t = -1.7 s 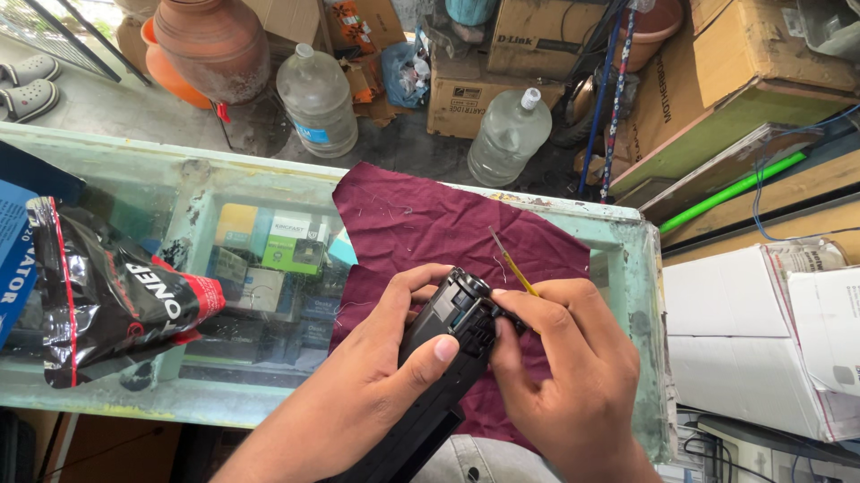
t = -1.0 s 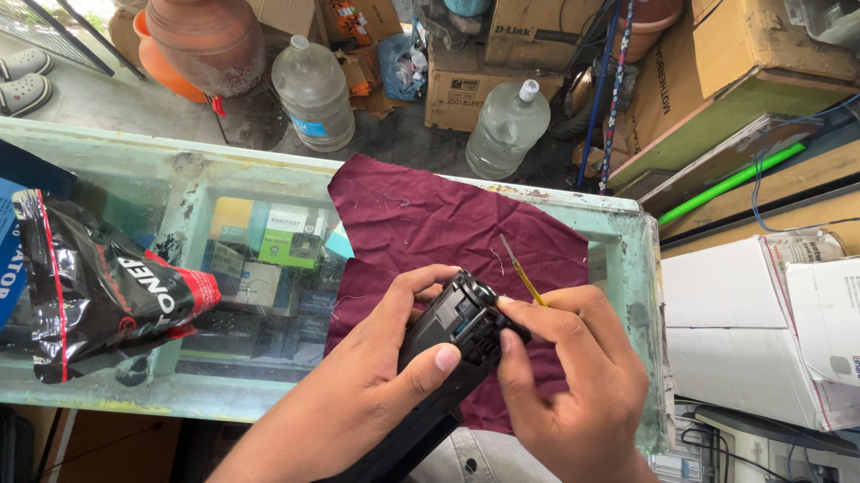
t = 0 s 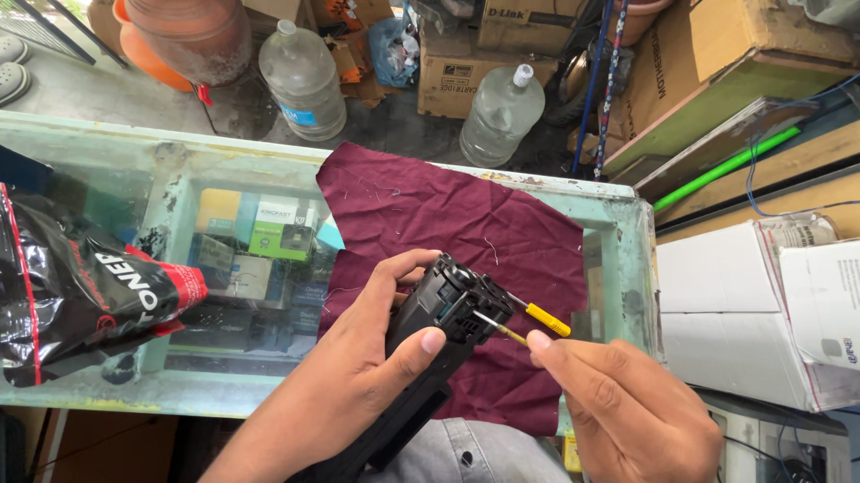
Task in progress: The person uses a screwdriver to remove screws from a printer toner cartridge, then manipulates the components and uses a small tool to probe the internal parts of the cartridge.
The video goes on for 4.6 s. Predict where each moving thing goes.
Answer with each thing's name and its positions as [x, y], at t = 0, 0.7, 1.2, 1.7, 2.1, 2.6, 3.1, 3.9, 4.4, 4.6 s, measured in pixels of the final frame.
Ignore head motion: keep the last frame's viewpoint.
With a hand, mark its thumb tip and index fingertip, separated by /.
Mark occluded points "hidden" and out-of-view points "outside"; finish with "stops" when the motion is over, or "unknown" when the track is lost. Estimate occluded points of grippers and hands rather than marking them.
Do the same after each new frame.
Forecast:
black toner cartridge: [403, 376] [407, 374] [413, 376] [412, 381] [418, 380] [424, 378] [424, 377] [421, 374] [433, 375] [434, 374]
thin green-handled screwdriver: [521, 341] [505, 335] [471, 361] [472, 375] [466, 380] [466, 375] [472, 380] [534, 319] [525, 313] [524, 311]
black plastic cartridge end cap: [473, 283] [467, 287] [455, 306] [447, 320] [450, 324] [457, 324] [457, 320] [482, 307] [477, 314] [478, 313]
left hand: [440, 336]/[434, 260] [433, 334]/[437, 263] [403, 341]/[434, 272] [384, 355]/[426, 281] [389, 359]/[431, 282] [401, 365]/[432, 286] [406, 360]/[433, 286] [446, 366]/[450, 284] [459, 405]/[449, 285] [454, 399]/[453, 288]
right hand: [559, 367]/[545, 338] [555, 373]/[533, 332] [517, 405]/[504, 374] [517, 412]/[507, 371] [506, 414]/[499, 382] [494, 413]/[497, 382] [511, 425]/[502, 397] [495, 363]/[505, 321] [496, 341]/[505, 329] [497, 337]/[503, 325]

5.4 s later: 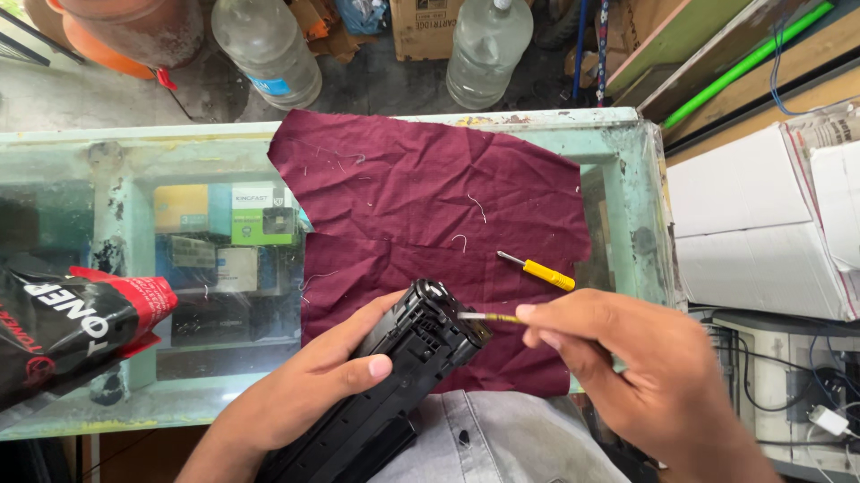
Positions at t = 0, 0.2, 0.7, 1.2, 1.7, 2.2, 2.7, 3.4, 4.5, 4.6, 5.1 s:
black toner cartridge: [382, 392] [382, 391] [352, 372] [357, 348] [346, 357] [351, 362] [345, 363] [340, 368] [340, 371] [341, 371] [393, 327]
thin green-handled screwdriver: [511, 319] [499, 335] [426, 299] [399, 300] [411, 310] [418, 309] [431, 312] [428, 302] [468, 296] [452, 289] [425, 240]
black plastic cartridge end cap: [449, 305] [447, 303] [412, 266] [398, 266] [391, 277] [394, 277] [390, 270] [389, 268] [397, 264] [398, 264] [427, 262]
left hand: [389, 363]/[423, 306] [394, 359]/[421, 300] [364, 319]/[380, 272] [332, 330]/[369, 272] [325, 350]/[375, 282] [331, 348]/[371, 278] [327, 344]/[367, 273] [330, 345]/[367, 275] [343, 334]/[375, 268] [345, 333]/[373, 269] [417, 356]/[373, 230]
right hand: [551, 335]/[535, 313] [552, 361]/[524, 328] [475, 366]/[439, 308] [450, 357]/[413, 316] [471, 352]/[434, 309] [491, 348]/[443, 308] [488, 367]/[459, 322] [479, 346]/[452, 300] [513, 314]/[470, 294] [503, 321]/[465, 302] [465, 256]/[414, 256]

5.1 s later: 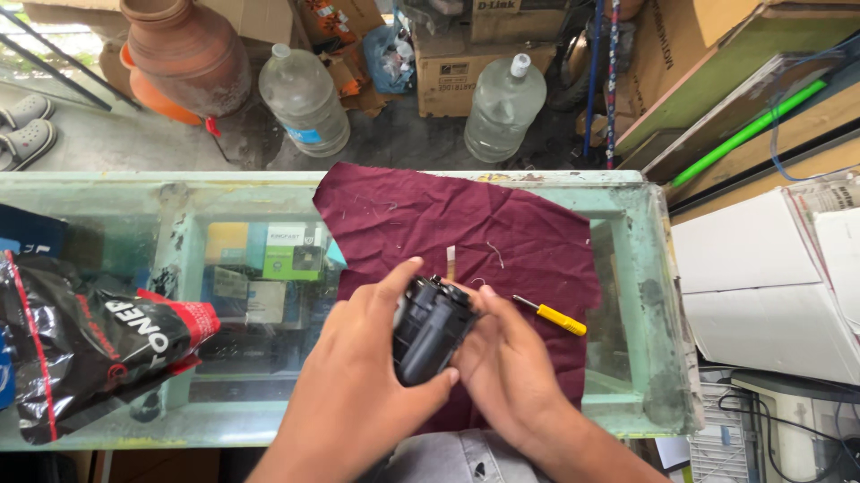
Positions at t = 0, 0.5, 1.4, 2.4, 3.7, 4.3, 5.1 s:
black toner cartridge: [422, 352] [413, 339] [403, 355] [450, 357] [412, 364] [404, 367] [384, 375]
thin green-handled screwdriver: [451, 274] [464, 267] [468, 254] [458, 273] [487, 274] [474, 269] [604, 242]
black plastic cartridge end cap: [454, 294] [443, 267] [440, 272] [470, 298] [475, 290] [462, 286] [561, 253]
left hand: [443, 379]/[409, 263] [449, 346]/[412, 222] [437, 346]/[409, 233] [479, 380]/[421, 254] [442, 374]/[435, 262] [435, 360]/[437, 268] [368, 368]/[429, 286]
right hand: [488, 289]/[441, 288] [476, 289]/[451, 273] [467, 275]/[452, 264] [489, 297]/[447, 286] [499, 318]/[459, 289] [483, 311]/[450, 290] [562, 273]/[564, 234]

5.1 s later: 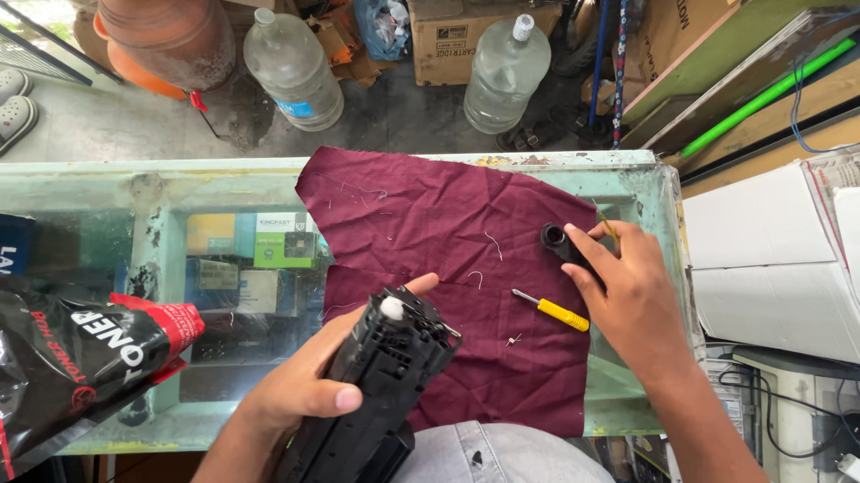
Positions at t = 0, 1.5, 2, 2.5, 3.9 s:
black toner cartridge: [370, 396] [350, 423] [380, 442] [405, 418] [417, 303]
thin green-handled screwdriver: [613, 236] [662, 284] [663, 282] [666, 279] hidden
small metal spring: [513, 341] [623, 295] [626, 294] [621, 291] hidden
left hand: [348, 399]/[421, 289] outside/[375, 265] outside/[350, 265] [410, 479]/[387, 268] [429, 317]/[397, 203]
right hand: [566, 270]/[568, 228] [630, 301]/[637, 292] [631, 304]/[637, 292] [625, 301]/[640, 284] [478, 309]/[412, 270]

